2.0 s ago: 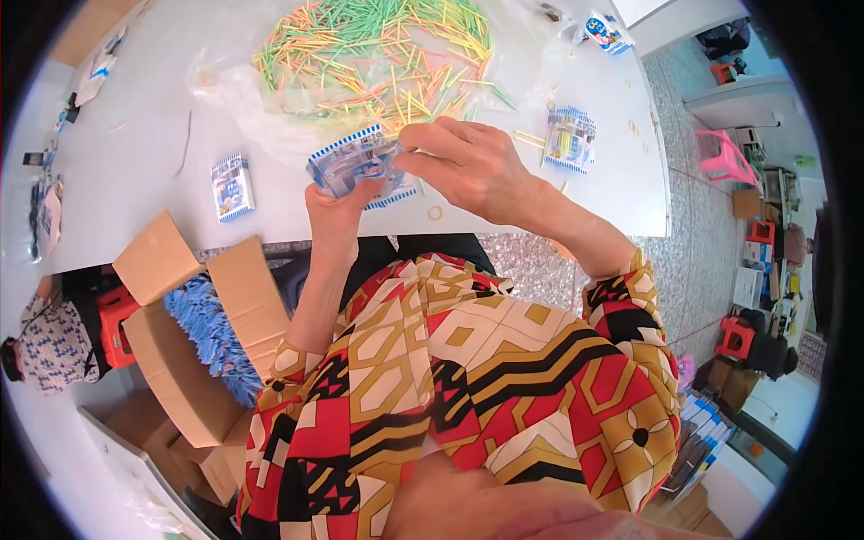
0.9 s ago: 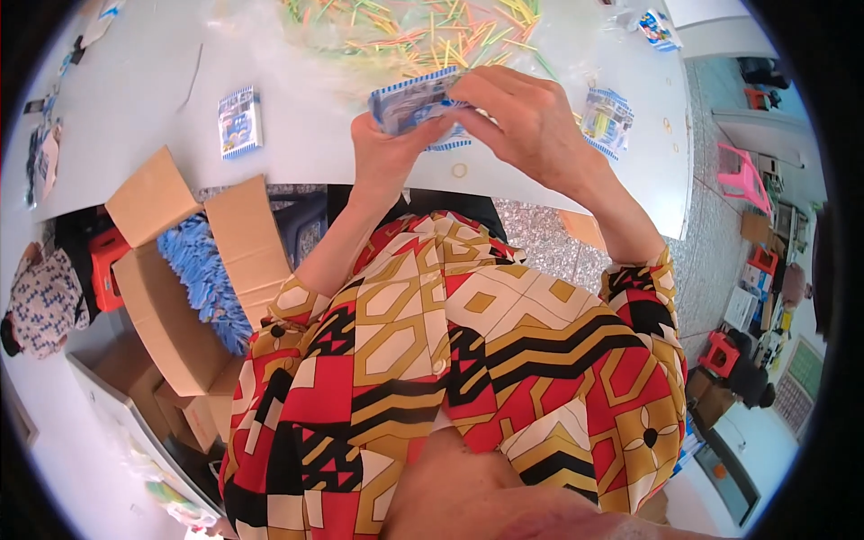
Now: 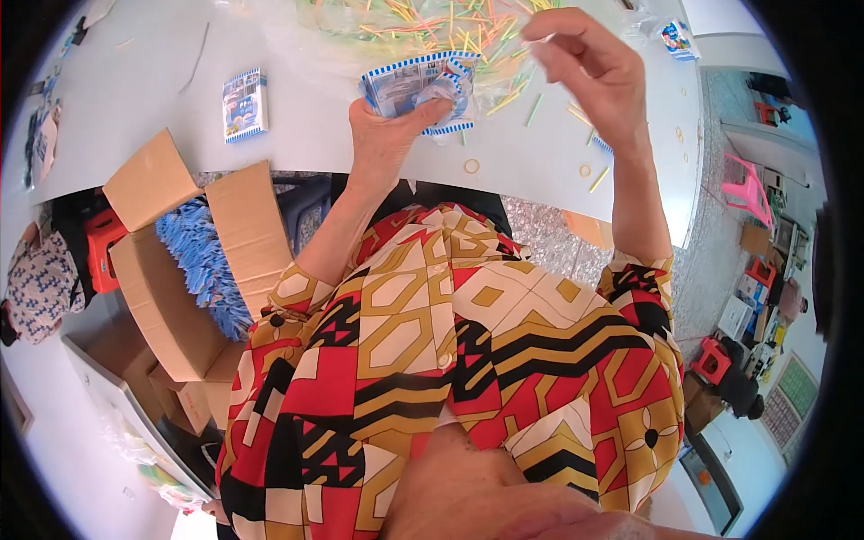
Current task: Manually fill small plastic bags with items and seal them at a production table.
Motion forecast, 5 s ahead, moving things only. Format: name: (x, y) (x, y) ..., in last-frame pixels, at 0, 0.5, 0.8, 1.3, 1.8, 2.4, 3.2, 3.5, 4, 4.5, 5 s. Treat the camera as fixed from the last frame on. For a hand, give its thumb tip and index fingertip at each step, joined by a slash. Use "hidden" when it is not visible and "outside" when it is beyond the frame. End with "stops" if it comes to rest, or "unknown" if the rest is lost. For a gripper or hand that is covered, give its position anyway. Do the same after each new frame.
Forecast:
stack of blue-and-white plastic bags: (401, 89) (405, 94) (423, 97) (416, 89) (408, 85) (419, 94) (416, 89) (410, 89) (401, 90) (381, 94) (377, 106)
blue-and-white plastic bag: (444, 93) (446, 99) (458, 105) (450, 97) (448, 91) (462, 97) (449, 94) (443, 94) (458, 81) (432, 85) (432, 96)
left hand: (444, 105)/(434, 83) (446, 111)/(439, 88) (456, 122)/(451, 100) (449, 108)/(446, 88) (453, 104)/(446, 82) (461, 116)/(452, 90) (450, 108)/(448, 93) (446, 106)/(443, 86) (445, 102)/(439, 80) (429, 107)/(415, 77) (426, 115)/(407, 83)
right hand: (557, 39)/(547, 32) (484, 111)/(488, 95) (486, 96)/(483, 80) (476, 93)/(473, 78) (473, 87)/(461, 62) (482, 95)/(474, 72) (478, 101)/(473, 83) (472, 102)/(462, 87) (525, 58)/(511, 34) (553, 7)/outside (533, 16)/(554, 10)

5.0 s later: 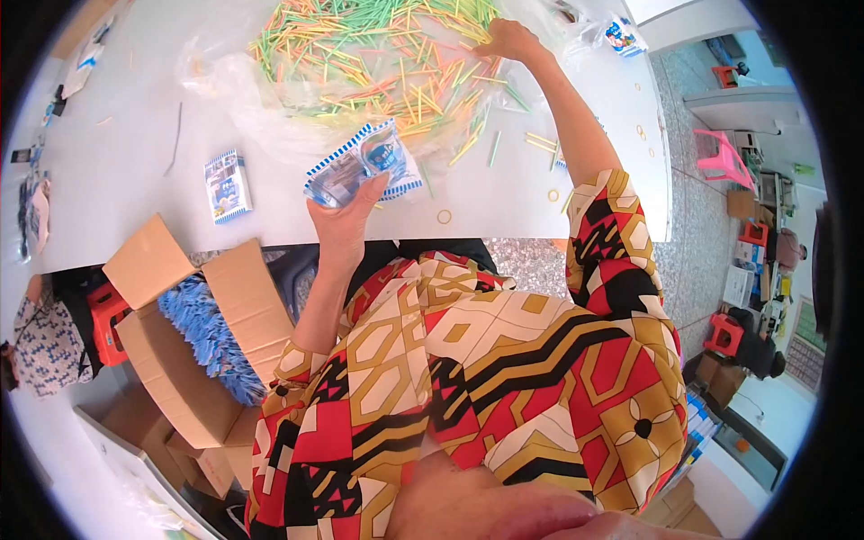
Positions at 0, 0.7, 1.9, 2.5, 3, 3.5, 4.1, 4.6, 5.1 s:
stack of blue-and-white plastic bags: (339, 177) (339, 176) (363, 156) (358, 155) (352, 162) (357, 162) (362, 158) (366, 155) (354, 153)
blue-and-white plastic bag: (385, 158) (386, 157) (407, 144) (402, 151) (400, 157) (405, 157) (410, 156) (414, 154) (401, 147)
bunch of yellow sticks: (483, 39) (477, 29) (440, 97) (407, 121) (401, 128) (407, 128) (413, 128) (418, 129) (404, 116)
small bunch of orange, yellow and green sticks: hidden hidden hidden hidden (448, 69) (440, 84) (468, 52) (418, 92) (404, 107)
left hand: (382, 177)/(362, 150) (382, 178)/(363, 148) (396, 164)/(389, 143) (392, 164)/(385, 143) (387, 169)/(376, 147) (392, 171)/(381, 147) unknown
right hand: (475, 52)/(493, 40) (480, 45)/(481, 34) (428, 109)/(421, 97) (446, 41)/(433, 31) (472, 60)/(453, 50) (457, 68)/(442, 65) (469, 46)/(468, 49) (399, 117)/(403, 112) (441, 88)/(422, 74)

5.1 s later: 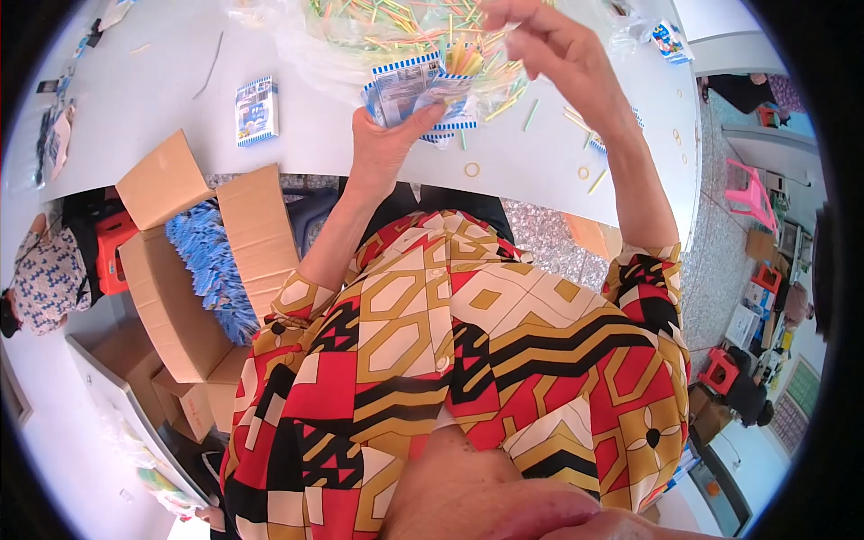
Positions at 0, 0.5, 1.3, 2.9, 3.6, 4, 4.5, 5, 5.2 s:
stack of blue-and-white plastic bags: (401, 92) (404, 85) (409, 91) (453, 86) (441, 95) (447, 94) (454, 92) (458, 95) (446, 95)
blue-and-white plastic bag: (454, 93) (533, 58) (609, 125) (627, 121) stops
bunch of yellow sticks: (462, 63) (517, 70) (605, 127) (611, 116) stops
small bunch of orange, yellow and green sticks: (462, 57) (509, 68) (600, 124) hidden hidden hidden hidden hidden hidden
left hand: (438, 110)/(431, 86) (421, 99)/(417, 81) (418, 100)/(418, 85) (460, 85)/(463, 69) (446, 90)/(449, 78) (452, 97)/(450, 76) (461, 98)/(462, 82) (489, 106)/(490, 94) (478, 110)/(481, 98)
right hand: (507, 42)/(489, 25) (558, 55)/(552, 46) (622, 117)/(621, 113) (541, 109)/(545, 93) (586, 102)/(590, 87) (572, 103)/(573, 88) (575, 112)/(582, 92) (510, 96)/(511, 91) (503, 94)/(504, 87)

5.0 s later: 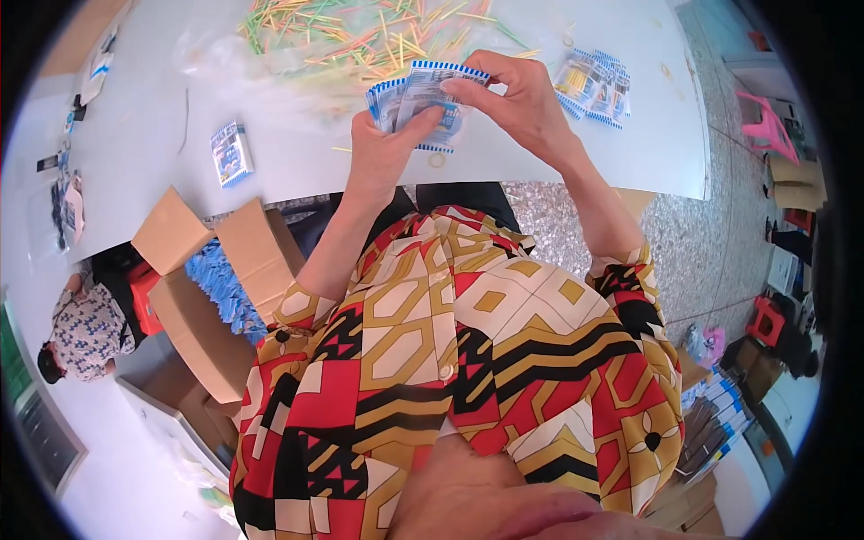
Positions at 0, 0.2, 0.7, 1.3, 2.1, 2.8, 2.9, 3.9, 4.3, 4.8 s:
stack of blue-and-white plastic bags: (397, 107) (383, 111) (360, 117) (369, 122) (363, 130) (358, 139) (352, 137) (329, 156) (330, 153) (344, 153)
blue-and-white plastic bag: (439, 103) (434, 106) (413, 113) (425, 120) (416, 120) (408, 125) (401, 122) (378, 136) (386, 133) (397, 136)
left hand: (434, 110)/(434, 94) (421, 119)/(425, 102) (404, 121)/(400, 102) (415, 129)/(408, 106) (411, 134)/(402, 110) (404, 139)/(392, 121) (398, 136)/(386, 117) (374, 150)/(359, 124) (378, 147)/(365, 121) (392, 149)/(378, 123)
right hand: (453, 93)/(455, 86) (445, 93)/(445, 83) (426, 97)/(417, 69) (439, 101)/(437, 88) (436, 112)/(422, 84) (481, 45)/(475, 34) (492, 25)/(485, 15) outside outside outside

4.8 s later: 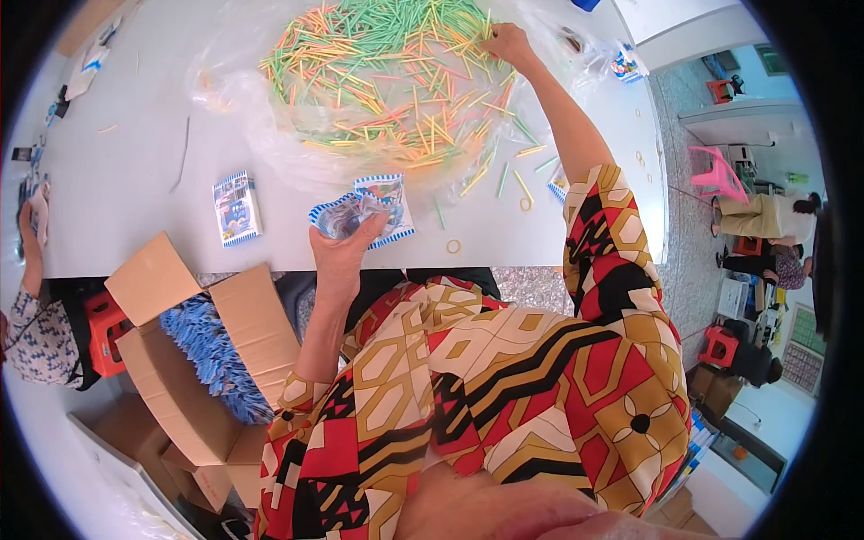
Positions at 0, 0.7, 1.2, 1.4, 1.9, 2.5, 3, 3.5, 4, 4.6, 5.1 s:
stack of blue-and-white plastic bags: (340, 217) (351, 203) (376, 172) (378, 172) (386, 169) (379, 152) (373, 152) (370, 155) (371, 159) (383, 168) (394, 178)
blue-and-white plastic bag: (383, 207) (395, 195) (419, 166) (418, 167) (423, 165) (418, 152) (413, 149) (411, 150) (417, 155) (430, 165) (556, 167)
bunch of mostly green sticks: (485, 34) (476, 72) (490, 102) (461, 135) (455, 129) (428, 119) (429, 117) (427, 121) (427, 121) (426, 149) (550, 168)
left hand: (379, 217)/(369, 196) (392, 201)/(380, 184) (409, 180)/(404, 167) (413, 180)/(408, 167) (418, 178)/(413, 166) (415, 162)/(408, 148) (409, 162)/(401, 147) (406, 164)/(401, 150) (410, 167)/(404, 149) (420, 177)/(414, 157) (410, 174)/(415, 163)
right hand: (478, 44)/(483, 42) (467, 86)/(473, 82) (461, 112)/(459, 100) (447, 139)/(437, 132) (442, 149)/(433, 140) (439, 100)/(424, 97) (452, 94)/(430, 69) (446, 99)/(431, 67) (461, 132)/(450, 106) (463, 145)/(451, 137) (571, 161)/(567, 156)

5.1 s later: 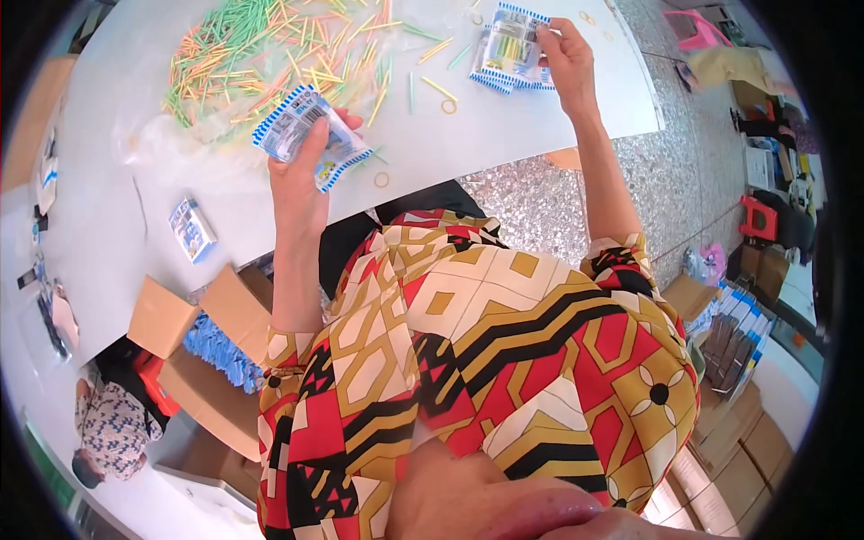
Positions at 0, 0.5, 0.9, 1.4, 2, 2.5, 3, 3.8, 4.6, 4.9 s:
stack of blue-and-white plastic bags: (306, 135) (313, 132) (315, 147) (312, 152) (295, 155) (285, 163) (289, 161) hidden (291, 165) (291, 164)
blue-and-white plastic bag: (516, 46) (494, 50) stops
blue-and-white plastic bag: hidden hidden (335, 141) (338, 145) (328, 139) (315, 150) (318, 148) hidden (322, 152) (322, 152)
bunch of mostly green sticks: (510, 49) (486, 51) (459, 55) (459, 55) hidden hidden hidden hidden hidden hidden
few loose green and yellow sticks: (435, 50) (435, 50) hidden hidden hidden (411, 21) (425, 36) (435, 52) (412, 68) (419, 79)
left hand: (320, 123)/(326, 106) (332, 124)/(337, 112) (342, 146)/(338, 129) (339, 152)/(337, 137) (339, 153)/(322, 134) (320, 162)/(301, 144) (321, 160)/(306, 143) unknown
right hand: (533, 35)/(526, 30) (459, 48)/(455, 31) (347, 124)/(350, 115) (353, 120)/(339, 108) (362, 129)/(341, 112) (419, 24)/(423, 23) (437, 33)/(434, 34) (450, 46)/(440, 42) (418, 61)/(419, 60) (426, 79)/(413, 75)

